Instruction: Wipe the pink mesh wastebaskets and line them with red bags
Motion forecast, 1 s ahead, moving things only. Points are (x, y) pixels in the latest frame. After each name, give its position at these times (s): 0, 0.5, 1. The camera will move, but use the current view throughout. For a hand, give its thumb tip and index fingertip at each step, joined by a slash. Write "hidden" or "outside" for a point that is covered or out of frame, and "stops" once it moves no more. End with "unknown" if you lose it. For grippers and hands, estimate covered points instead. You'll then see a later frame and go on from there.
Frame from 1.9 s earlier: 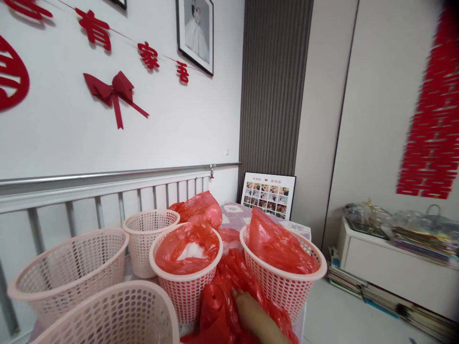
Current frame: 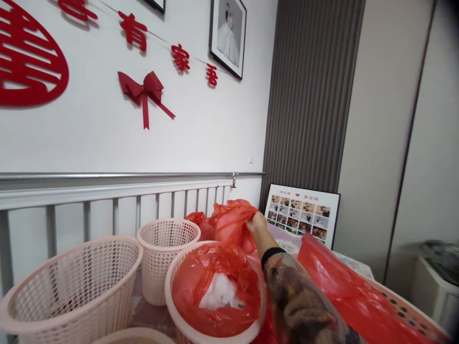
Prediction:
red plastic bag: hidden (223, 197) (144, 203)

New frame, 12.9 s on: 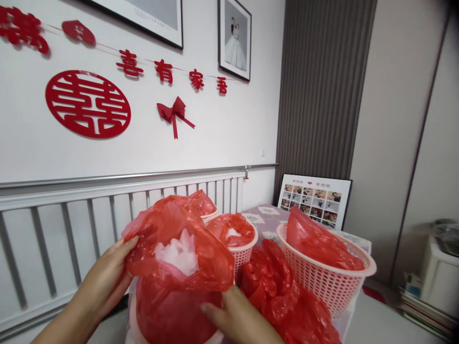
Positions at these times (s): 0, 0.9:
red plastic bag: (179, 268) (179, 289)
left hand: (145, 236)/(151, 227) (143, 262)/(151, 256)
right hand: (203, 309)/(202, 264) (213, 261)/(211, 261)

